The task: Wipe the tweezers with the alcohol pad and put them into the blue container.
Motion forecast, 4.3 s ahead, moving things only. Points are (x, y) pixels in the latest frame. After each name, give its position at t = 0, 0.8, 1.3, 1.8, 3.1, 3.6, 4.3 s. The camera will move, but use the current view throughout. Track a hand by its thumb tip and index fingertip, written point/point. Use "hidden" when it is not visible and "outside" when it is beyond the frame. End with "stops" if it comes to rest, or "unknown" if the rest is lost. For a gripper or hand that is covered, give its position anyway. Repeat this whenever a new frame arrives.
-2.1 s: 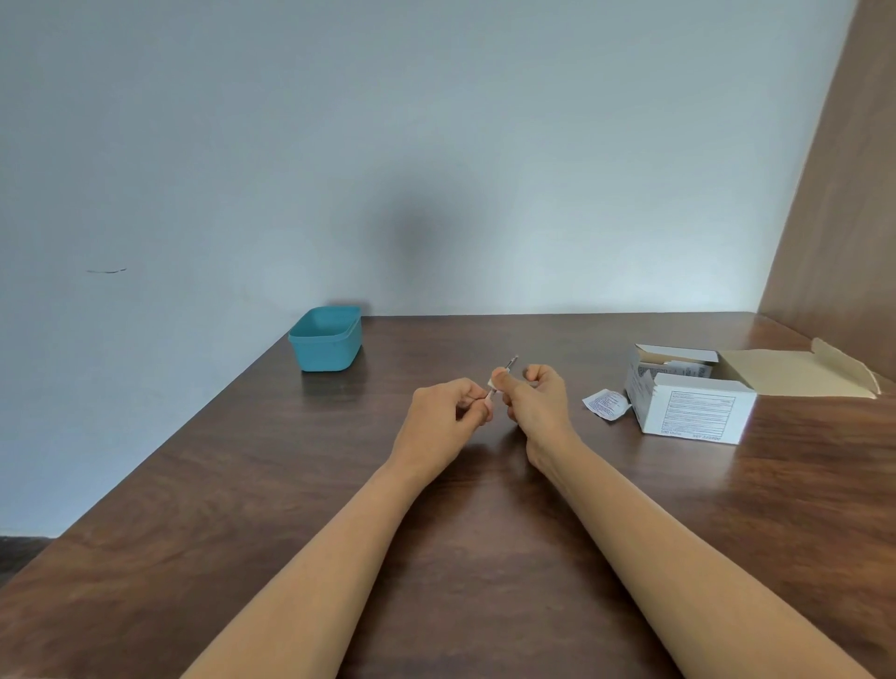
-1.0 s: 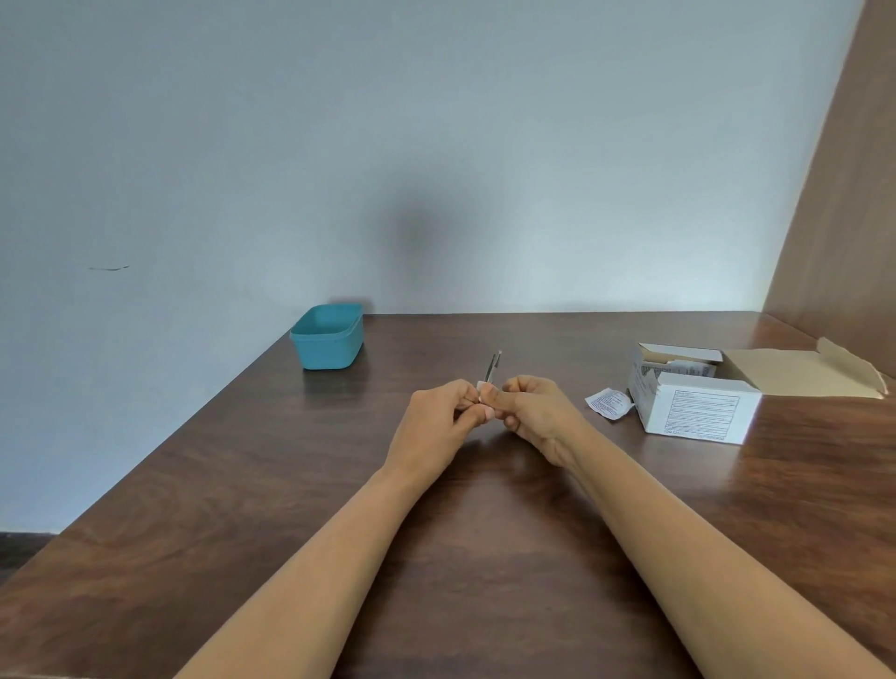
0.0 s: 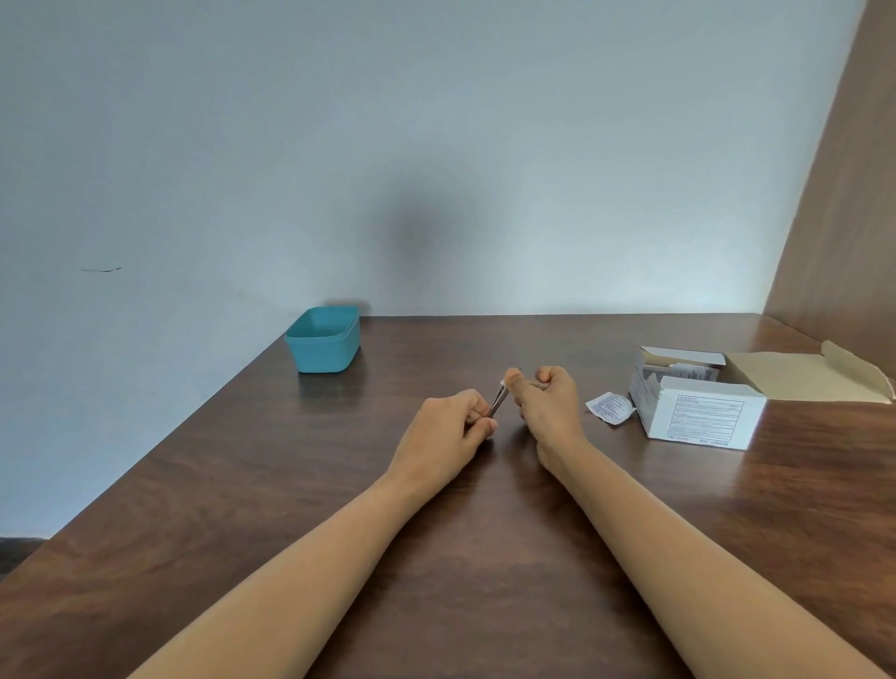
metal tweezers: (498, 399) (493, 371) (505, 394) (502, 385) (495, 378) stops
white alcohol pad: (505, 381) (482, 382) (515, 374) (520, 364) (511, 359) (515, 362) (510, 356)
left hand: (492, 418)/(490, 420) (484, 404)/(480, 407) (493, 412)/(492, 419) (485, 400)/(485, 417) (474, 391)/(482, 405) (479, 399)/(487, 412) (477, 400)/(486, 413)
right hand: (508, 368)/(538, 380) (479, 381)/(517, 386) (521, 363)/(554, 376) (526, 353)/(558, 380) (512, 355)/(534, 365) (517, 365)/(555, 369) (515, 357)/(551, 362)

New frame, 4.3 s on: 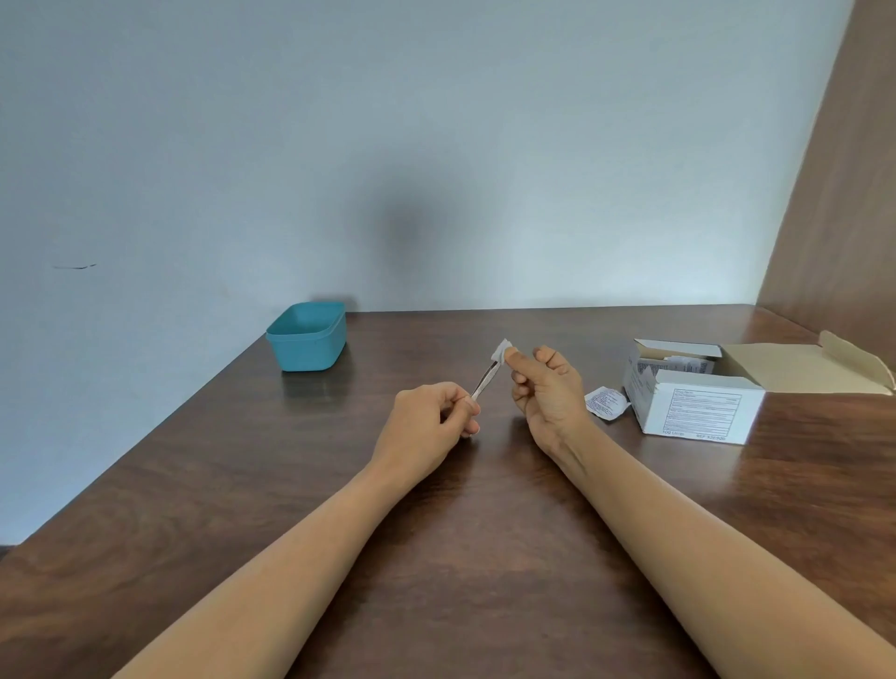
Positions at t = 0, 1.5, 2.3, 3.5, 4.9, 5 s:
metal tweezers: (487, 377) (487, 383) (486, 370) (487, 366) (475, 336) (475, 336)
white alcohol pad: (501, 351) (499, 362) (480, 372) (521, 346) (480, 358) (480, 359)
left hand: (467, 398)/(476, 411) (470, 397)/(478, 409) (471, 391)/(477, 405) (468, 391)/(478, 404) (467, 368)/(487, 380) (465, 368)/(487, 381)
right hand: (506, 352)/(543, 358) (498, 355)/(537, 365) (477, 365)/(518, 374) (521, 344)/(546, 358) (476, 358)/(471, 363) (475, 358)/(470, 366)

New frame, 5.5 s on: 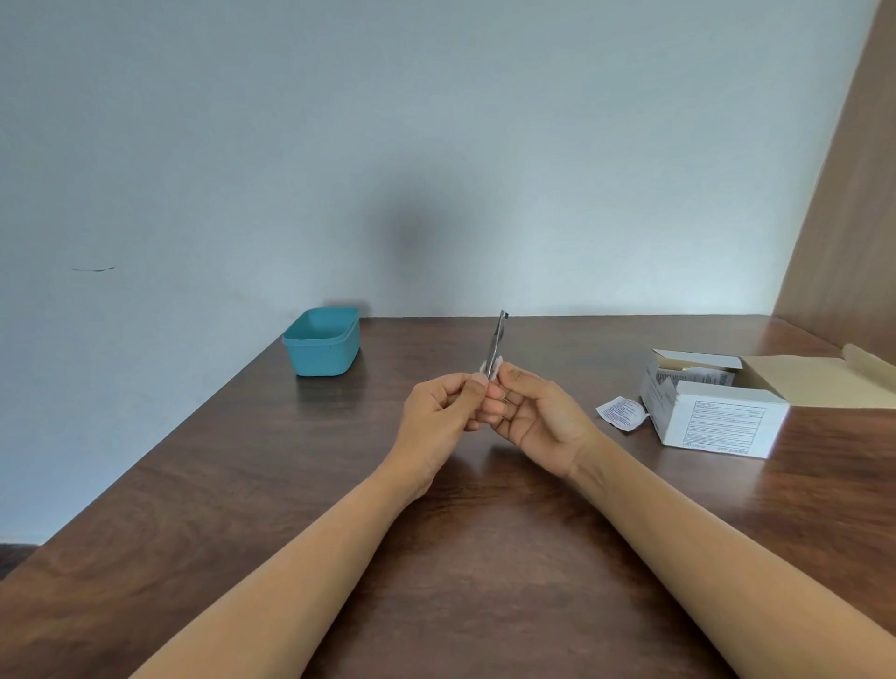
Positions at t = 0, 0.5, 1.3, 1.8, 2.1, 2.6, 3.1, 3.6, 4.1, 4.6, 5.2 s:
metal tweezers: (497, 347) (492, 355) (462, 366) (454, 372) (452, 370) (451, 368) (466, 383) (501, 354) (508, 351) (517, 373) (364, 323)
white alcohol pad: (493, 367) (478, 370) (471, 398) (474, 407) (464, 411) (461, 407) (466, 406) (487, 376) (498, 366) (538, 343) (487, 368)
left hand: (485, 376)/(502, 390) (479, 381)/(494, 397) (462, 365)/(471, 360) (454, 362)/(456, 359) (453, 362)/(452, 357) (455, 364)/(454, 360) (471, 372)/(467, 371) (486, 386)/(484, 379) (495, 389)/(479, 378) (499, 404)/(474, 393) (352, 346)/(333, 343)
right hand: (491, 369)/(482, 377) (483, 375)/(473, 380) (465, 386)/(458, 409) (465, 392)/(468, 423) (460, 407)/(454, 418) (460, 403)/(455, 401) (465, 395)/(461, 399) (485, 373)/(480, 368) (496, 357)/(489, 359) (535, 340)/(532, 342) (486, 365)/(484, 365)

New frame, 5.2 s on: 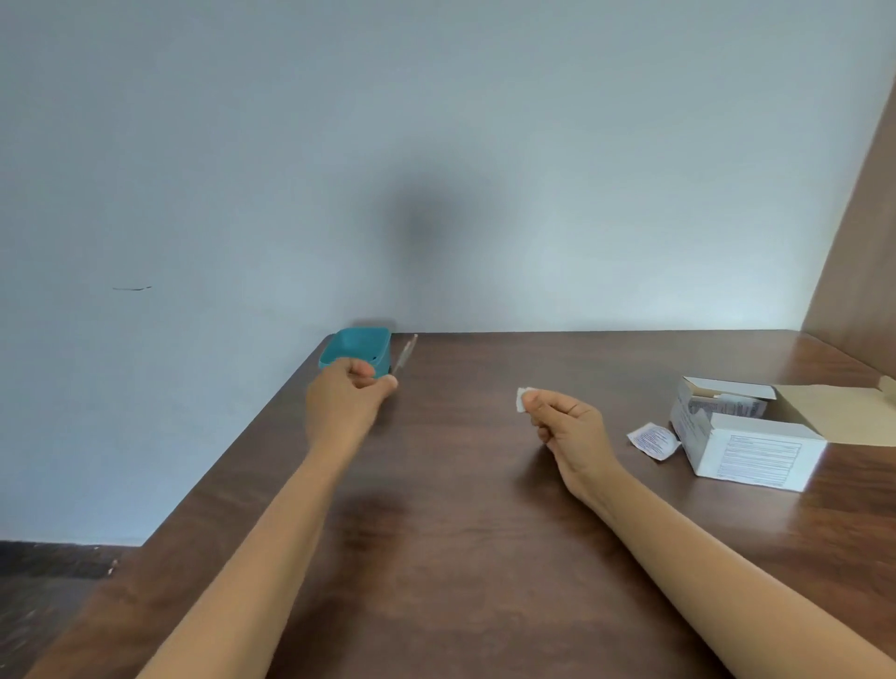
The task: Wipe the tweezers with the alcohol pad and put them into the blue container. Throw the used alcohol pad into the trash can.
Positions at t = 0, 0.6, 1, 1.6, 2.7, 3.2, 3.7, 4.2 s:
white alcohol pad: (522, 399) (481, 391) (480, 393) (493, 382) (620, 406) (640, 399) hidden hidden
torn white pad wrapper: (654, 441) (654, 441) (654, 441) (654, 441) hidden (626, 436) (594, 426) (603, 422)
left hand: (392, 377)/(374, 375) (329, 348)/(334, 340) (341, 352)/(345, 343) (352, 308)/(352, 296) (621, 428)/(608, 420) (636, 436)/(615, 428) (589, 427)/(585, 419) (600, 424)/(595, 419)
right hand: (521, 395)/(520, 396) (481, 386)/(479, 388) (482, 386)/(480, 390) (492, 378)/(493, 373) (621, 407)/(619, 396) (645, 401)/(643, 388) (610, 423)/(611, 416) (605, 424)/(618, 421)

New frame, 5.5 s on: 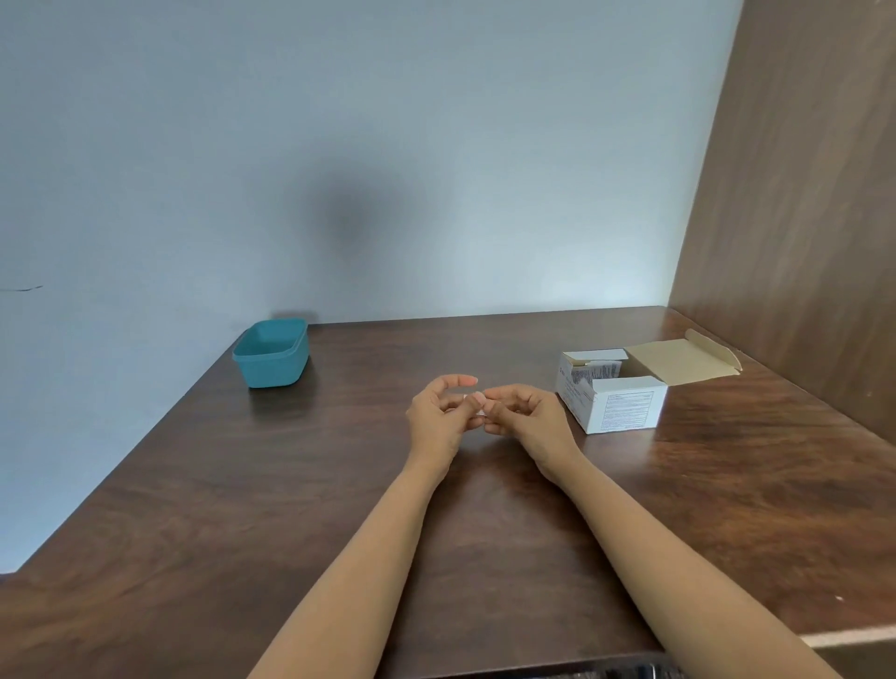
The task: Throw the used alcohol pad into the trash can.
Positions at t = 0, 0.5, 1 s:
torn white pad wrapper: (477, 406) (520, 462) (829, 678)
left hand: (482, 396)/(474, 385) (506, 439)/(509, 444) (757, 617)/(762, 616)
right hand: (485, 405)/(481, 399) (515, 447)/(522, 449) (829, 654)/(796, 631)

